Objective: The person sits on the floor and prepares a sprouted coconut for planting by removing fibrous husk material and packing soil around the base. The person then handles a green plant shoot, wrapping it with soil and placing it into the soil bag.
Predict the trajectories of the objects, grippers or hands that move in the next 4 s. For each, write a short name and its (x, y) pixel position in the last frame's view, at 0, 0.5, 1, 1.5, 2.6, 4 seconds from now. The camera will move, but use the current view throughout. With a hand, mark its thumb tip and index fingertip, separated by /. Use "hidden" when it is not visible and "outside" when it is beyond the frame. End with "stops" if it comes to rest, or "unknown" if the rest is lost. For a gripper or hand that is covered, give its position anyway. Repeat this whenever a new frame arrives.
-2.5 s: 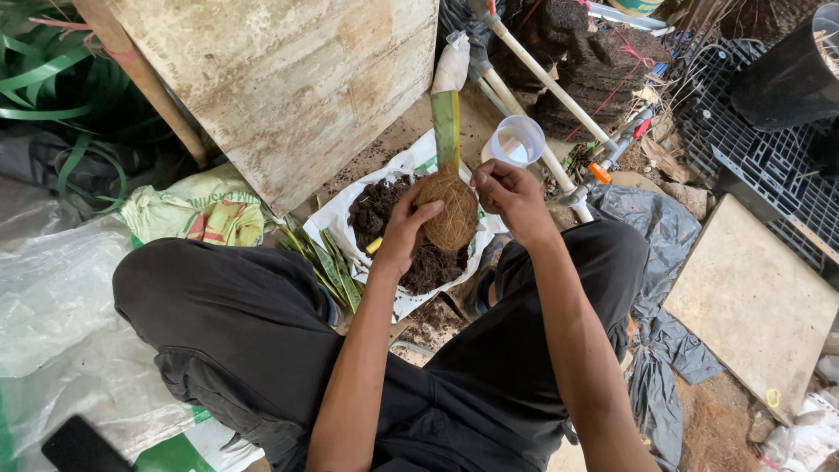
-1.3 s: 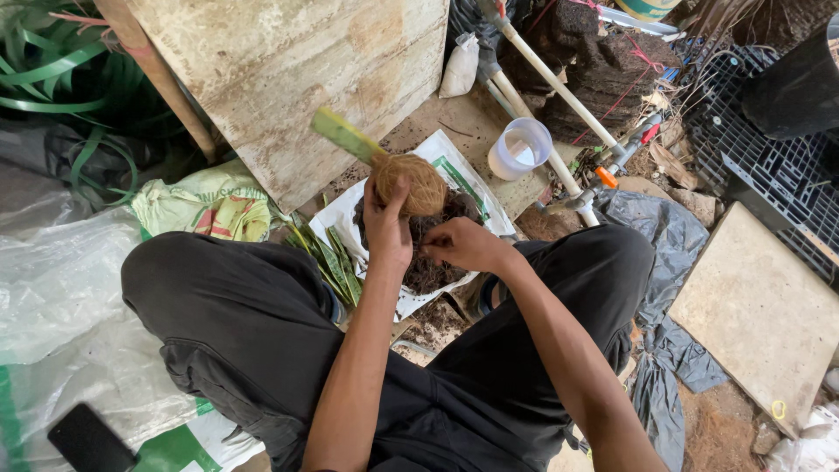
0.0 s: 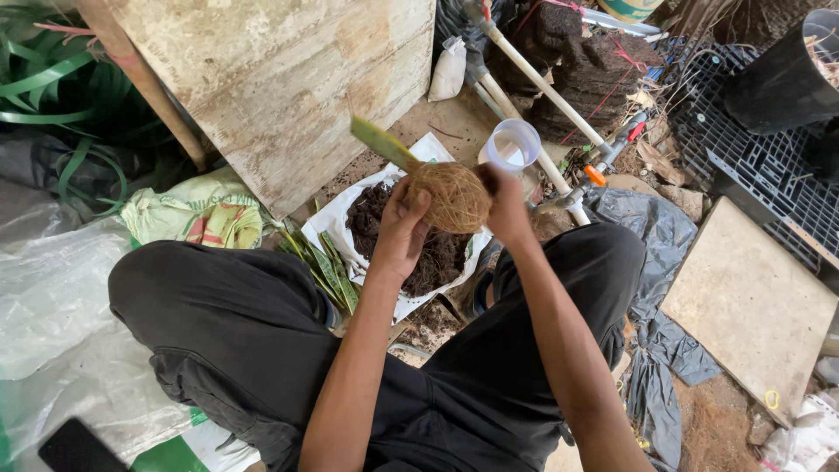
coir-wrapped ball with green leaf: (448, 197) (405, 181) (460, 206) (414, 189) (434, 211) (410, 213)
left hand: (426, 199)/(423, 173) (403, 185)/(376, 164) (446, 212)/(435, 175) (403, 196)/(383, 170) (432, 200)/(427, 176) (424, 201)/(408, 185)
right hand: (463, 187)/(467, 170) (448, 217)/(444, 220) (478, 173)/(470, 170) (419, 242)/(411, 242) (461, 181)/(460, 195) (458, 207)/(457, 198)

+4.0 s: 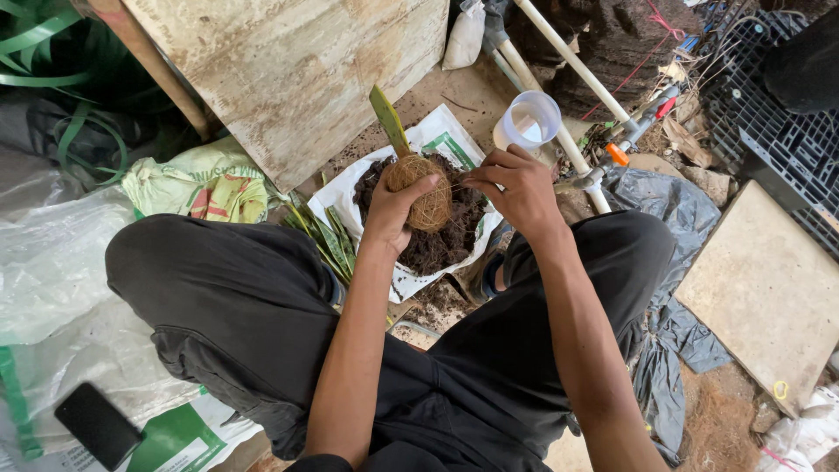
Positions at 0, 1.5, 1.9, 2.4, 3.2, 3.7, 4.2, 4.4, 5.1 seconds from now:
coir-wrapped ball with green leaf: (418, 191) (357, 159) (349, 155) (340, 160) (354, 153) (345, 160) (345, 159) (356, 149) (354, 153)
small yellow thread spool: (399, 228) (399, 228) (399, 228) (399, 228) (402, 227) (488, 167) (493, 157) (491, 164) (491, 164)
left hand: (433, 179)/(417, 162) (384, 163)/(343, 163) (368, 164)/(335, 165) (348, 164)/(320, 168) (356, 179)/(362, 158) (355, 179)/(329, 161) (393, 192)/(372, 173) (390, 185)/(384, 147) (360, 173)/(336, 156)
right hand: (469, 188)/(469, 177) (413, 193)/(402, 201) (422, 196)/(410, 202) (427, 199)/(417, 204) (401, 232)/(406, 238) (482, 171)/(489, 171) (496, 164)/(498, 157) (495, 170)/(497, 159) (473, 197)/(458, 202)

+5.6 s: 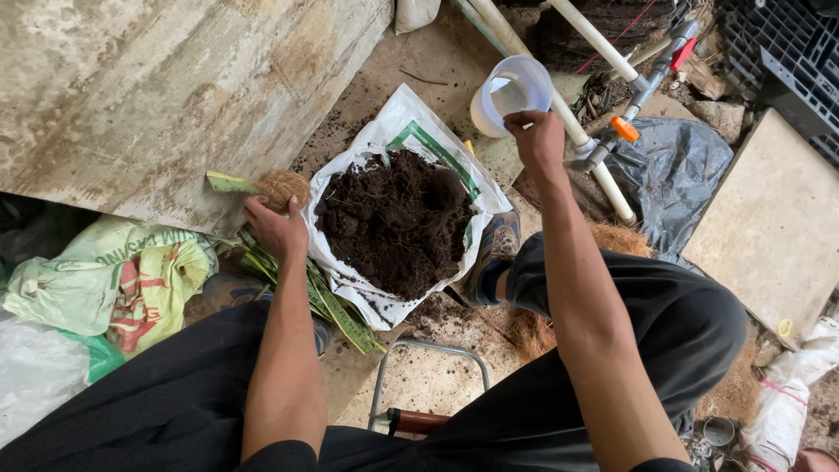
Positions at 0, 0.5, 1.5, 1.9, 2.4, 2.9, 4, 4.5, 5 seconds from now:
left hand: (296, 201)/(264, 202) (298, 199)/(257, 210) (363, 268)/(344, 243) (364, 269)/(346, 242) (370, 269)/(353, 246) (365, 272)/(347, 246) (368, 270)/(348, 247) (365, 271)/(347, 249) (372, 269)/(355, 243)
right hand: (507, 128)/(508, 115) (466, 149)/(464, 144) (394, 233)/(399, 207) (423, 195)/(428, 173) (437, 172)/(444, 171) (481, 175)/(495, 151) (375, 239)/(384, 222) (381, 202)/(393, 178) (410, 180)/(395, 191)

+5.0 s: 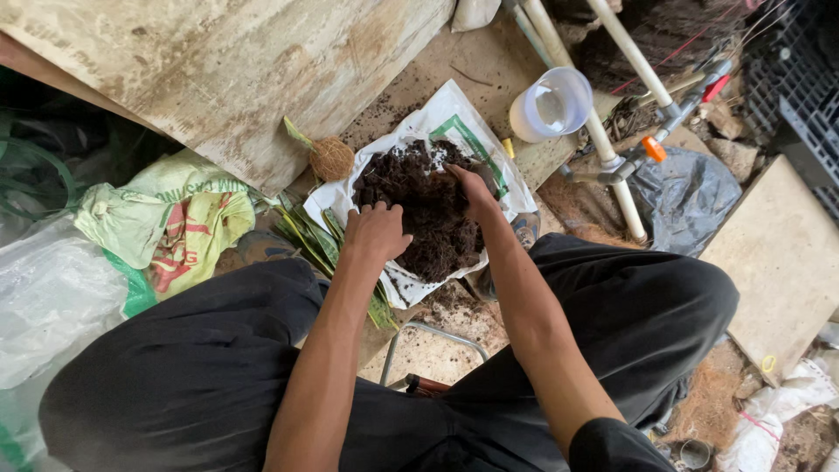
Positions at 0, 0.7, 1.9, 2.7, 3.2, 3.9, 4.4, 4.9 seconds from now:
dark soil ball: (477, 182) (479, 196) (480, 198) (468, 197) (468, 191) (503, 194) (501, 195) (516, 197)
left hand: (411, 240)/(396, 215) (496, 236)/(476, 152) (474, 215)/(480, 182) (471, 193)/(465, 174) (473, 189)/(468, 166) (493, 177)/(450, 128) (510, 188)/(497, 164) (519, 180)/(511, 169)
right hand: (450, 164)/(434, 174) (484, 152)/(461, 162) (486, 164)/(467, 164) (476, 163)/(467, 162) (496, 161)/(470, 161) (508, 153)/(485, 156) (512, 147)/(503, 175) (523, 146)/(498, 167)

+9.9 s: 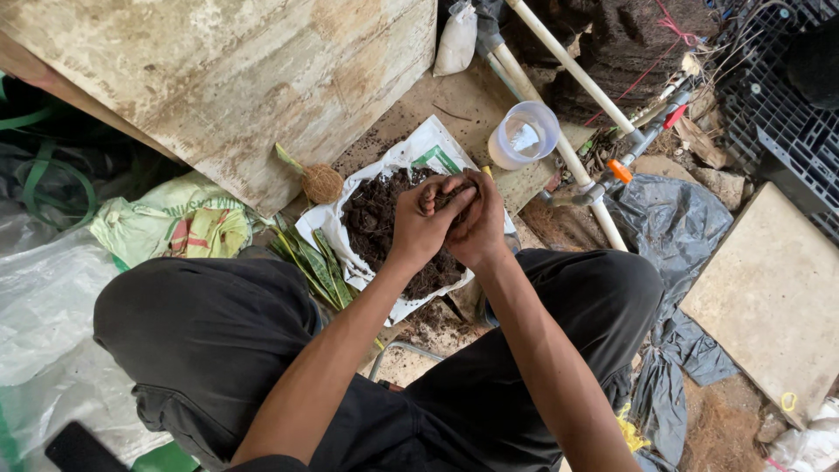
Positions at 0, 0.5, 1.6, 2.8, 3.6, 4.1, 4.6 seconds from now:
dark soil ball: (455, 203) (474, 185) (431, 192) (399, 208) (403, 205) (417, 203) (448, 218)
green snake plant leaf cutting: hidden hidden hidden (309, 238) (320, 227) (322, 170) (382, 206)
left hand: (468, 191)/(468, 188) (479, 207)/(466, 170) (365, 162)/(370, 186) (346, 241)/(332, 239) (332, 232)/(320, 230) (324, 165)/(314, 157) (386, 204)/(373, 192)
right hand: (469, 165)/(446, 189) (500, 160)/(475, 171) (434, 156)/(425, 183) (399, 182)/(387, 200) (403, 174)/(391, 197) (422, 170)/(408, 191) (471, 185)/(448, 199)

